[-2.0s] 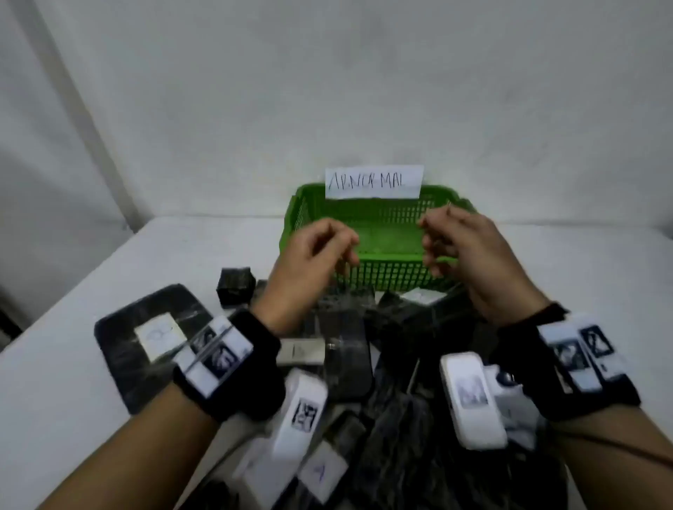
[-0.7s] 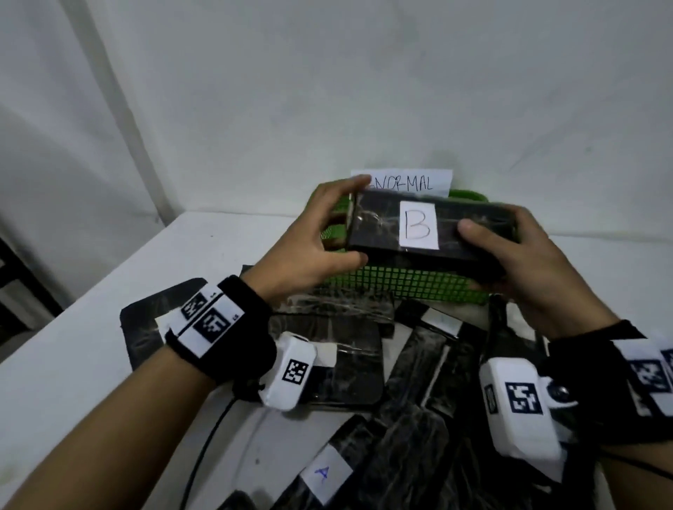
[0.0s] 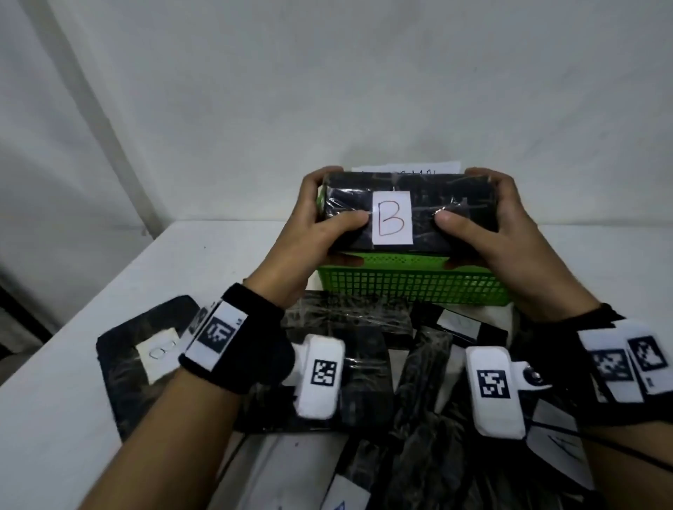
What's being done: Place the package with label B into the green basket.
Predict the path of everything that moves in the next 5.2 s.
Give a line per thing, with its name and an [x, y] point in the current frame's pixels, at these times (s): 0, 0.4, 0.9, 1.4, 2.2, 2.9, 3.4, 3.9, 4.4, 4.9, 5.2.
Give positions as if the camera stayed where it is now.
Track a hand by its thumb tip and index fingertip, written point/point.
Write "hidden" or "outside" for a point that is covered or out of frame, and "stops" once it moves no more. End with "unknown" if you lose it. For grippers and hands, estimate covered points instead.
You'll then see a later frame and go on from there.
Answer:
long black wrapped box with red B label: [408, 213] [406, 229] [398, 235] [401, 227] [372, 221] [404, 204] [407, 208] [395, 205] [410, 189] [413, 221] [430, 209]
left hand: [361, 215]/[347, 174] [364, 226]/[344, 186] [361, 230]/[338, 197] [366, 232]/[337, 189] [336, 198]/[317, 215] [370, 203]/[348, 182] [373, 200]/[348, 170] [358, 215]/[340, 181] [360, 184]/[332, 151] [377, 236]/[350, 180] [323, 167]/[349, 159]
right hand: [442, 218]/[464, 180] [436, 237]/[451, 192] [426, 242]/[437, 210] [424, 234]/[448, 192] [403, 202]/[433, 192] [441, 218]/[462, 162] [436, 206]/[466, 163] [429, 214]/[435, 188] [433, 229]/[467, 157] [436, 212]/[461, 174] [465, 186]/[487, 145]

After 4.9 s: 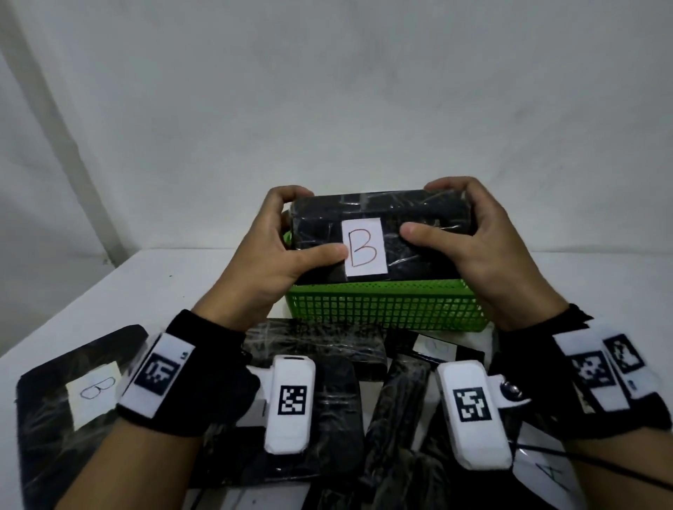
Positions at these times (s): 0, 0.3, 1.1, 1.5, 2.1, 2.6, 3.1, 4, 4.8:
long black wrapped box with red B label: [381, 237] [396, 222] [368, 237] [362, 215] [412, 231] [398, 207] [363, 218] [361, 210] [364, 223]
left hand: [343, 251]/[316, 196] [284, 179]/[314, 175] [350, 216]/[379, 223] [354, 246]/[355, 213] [385, 300]/[391, 210] [337, 256]/[368, 199] [347, 237]/[352, 215] [384, 277]/[351, 156] [390, 283]/[354, 166]
right hand: [404, 228]/[427, 191] [429, 198]/[449, 162] [360, 295]/[347, 196] [370, 269]/[399, 151] [379, 251]/[425, 166] [393, 221]/[393, 177] [376, 237]/[426, 133] [363, 291]/[371, 179] [382, 217]/[374, 190]

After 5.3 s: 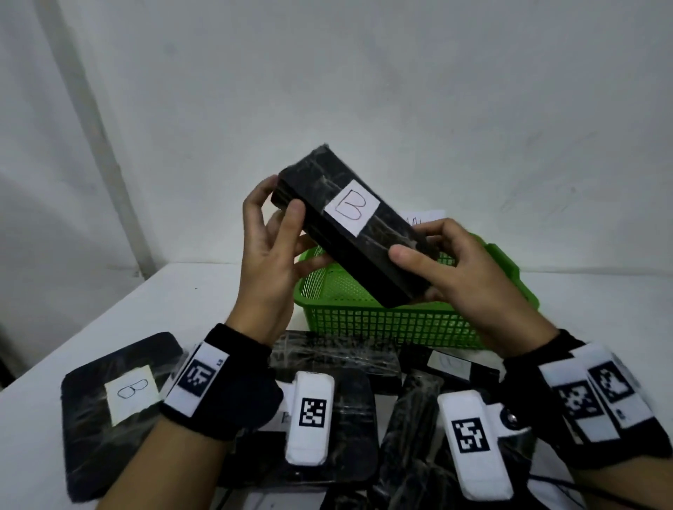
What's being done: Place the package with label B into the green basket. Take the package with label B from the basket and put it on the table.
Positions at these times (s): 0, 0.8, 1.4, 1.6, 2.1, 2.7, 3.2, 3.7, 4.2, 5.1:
long black wrapped box with red B label: [355, 224] [614, 218] [542, 279] [542, 280] [565, 299] hidden hidden hidden hidden hidden
rounded black wrapped container with yellow-edged B label: [126, 406] [126, 406] [126, 406] [126, 406] [126, 406] [126, 406] outside [250, 210] [408, 205] [407, 247]
left hand: [296, 199]/[284, 182] [559, 220]/[544, 207] [527, 275]/[494, 253] [532, 273]/[500, 259] [498, 250]/[481, 263] [126, 329]/[108, 328] [33, 285]/[8, 285] [260, 229]/[256, 209] [383, 213]/[373, 203] [380, 246]/[368, 229]
right hand: [399, 251]/[401, 235] [637, 228]/[636, 251] [540, 290]/[554, 299] [539, 281]/[558, 305] [515, 246]/[513, 257] [165, 369]/[202, 363] [104, 299]/[150, 264] [311, 218]/[319, 209] [440, 205]/[434, 202] [423, 246]/[433, 245]

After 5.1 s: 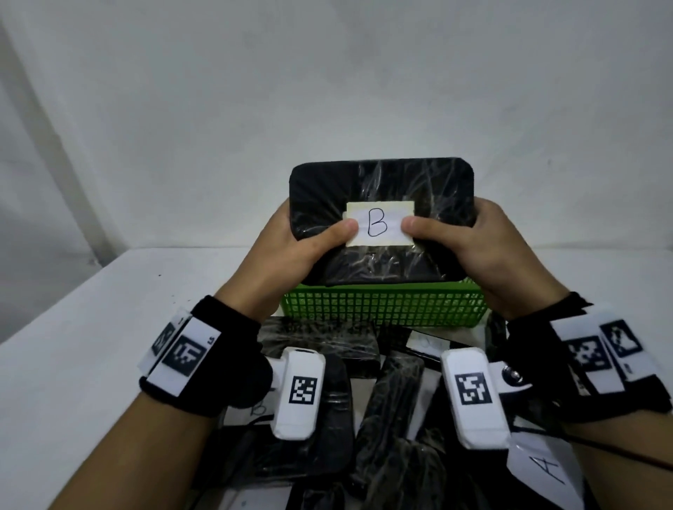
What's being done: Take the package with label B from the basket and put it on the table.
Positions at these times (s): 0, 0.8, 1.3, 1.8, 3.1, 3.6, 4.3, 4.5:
rounded black wrapped container with yellow-edged B label: [382, 221] [386, 228] [383, 227] [384, 221] [391, 208] [380, 221] [395, 216] [384, 228]
left hand: [354, 222]/[341, 204] [356, 215]/[351, 218] [346, 203]/[335, 195] [351, 214]/[306, 173] [361, 213]/[331, 179] [332, 223]/[318, 150] [311, 165]/[357, 193] [331, 184]/[375, 205]
right hand: [400, 222]/[410, 221] [407, 216]/[416, 196] [399, 217]/[421, 200] [410, 210]/[435, 177] [405, 212]/[445, 188] [396, 212]/[448, 178] [424, 202]/[471, 156] [411, 202]/[429, 159]

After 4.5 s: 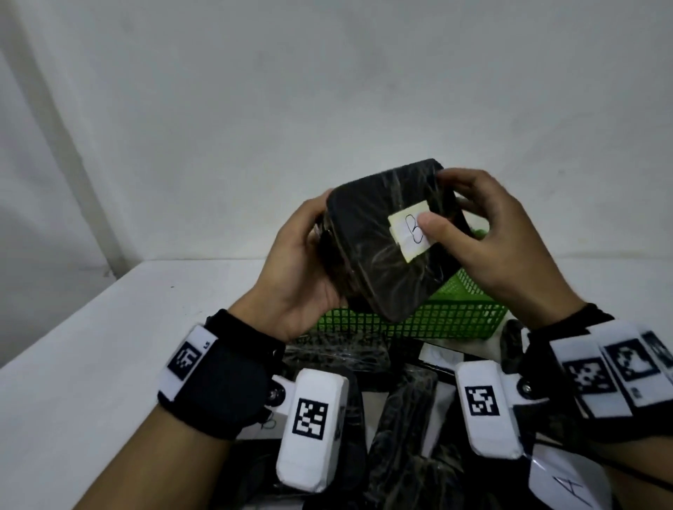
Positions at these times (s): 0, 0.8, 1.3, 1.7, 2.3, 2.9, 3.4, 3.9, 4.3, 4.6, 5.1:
rounded black wrapped container with yellow-edged B label: [394, 239] [380, 212] [420, 231] [411, 226] [396, 219] [371, 202] [383, 217] [382, 219] [520, 200] [602, 228] [566, 270]
left hand: [341, 195]/[385, 216] [366, 225]/[352, 219] [397, 284]/[388, 204] [398, 280]/[364, 174] [395, 282]/[369, 164] [299, 169]/[338, 179] [322, 190]/[347, 210] [319, 190]/[346, 208] [528, 172]/[505, 146] [636, 202]/[587, 191] [599, 255]/[566, 259]
right hand: [421, 212]/[438, 170] [380, 282]/[384, 182] [410, 237]/[435, 159] [446, 198]/[419, 153] [415, 219]/[417, 146] [411, 227]/[407, 203] [403, 243]/[414, 162] [397, 235]/[406, 204] [575, 223]/[567, 215] [654, 235]/[658, 233] [604, 275]/[602, 276]

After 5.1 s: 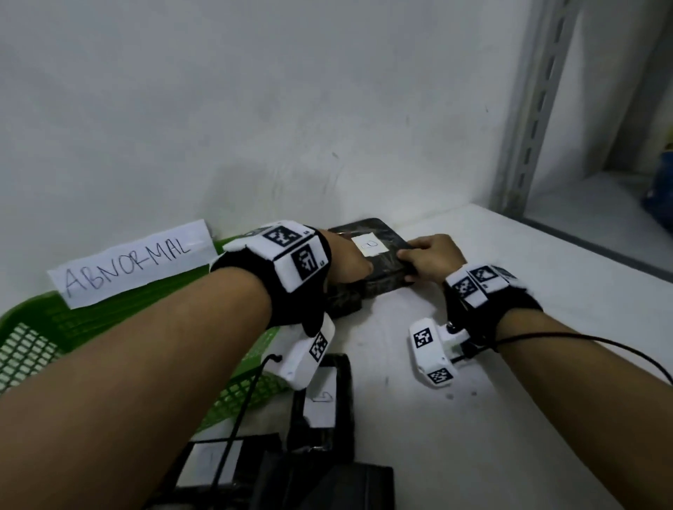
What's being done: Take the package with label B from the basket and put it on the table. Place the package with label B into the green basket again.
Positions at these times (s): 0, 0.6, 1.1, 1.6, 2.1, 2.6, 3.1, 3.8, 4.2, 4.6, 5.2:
rounded black wrapped container with yellow-edged B label: [373, 253] [358, 255] stops
flat black wrapped package with green B label: outside outside outside outside outside outside outside outside [63, 314] [101, 313] [54, 318]
left hand: [368, 252]/[351, 258] [317, 210]/[333, 241] outside outside outside outside outside outside outside outside outside
right hand: [397, 255]/[396, 256] [363, 219]/[357, 230] outside outside outside outside outside outside outside/[4, 340] [4, 343]/[22, 338] outside

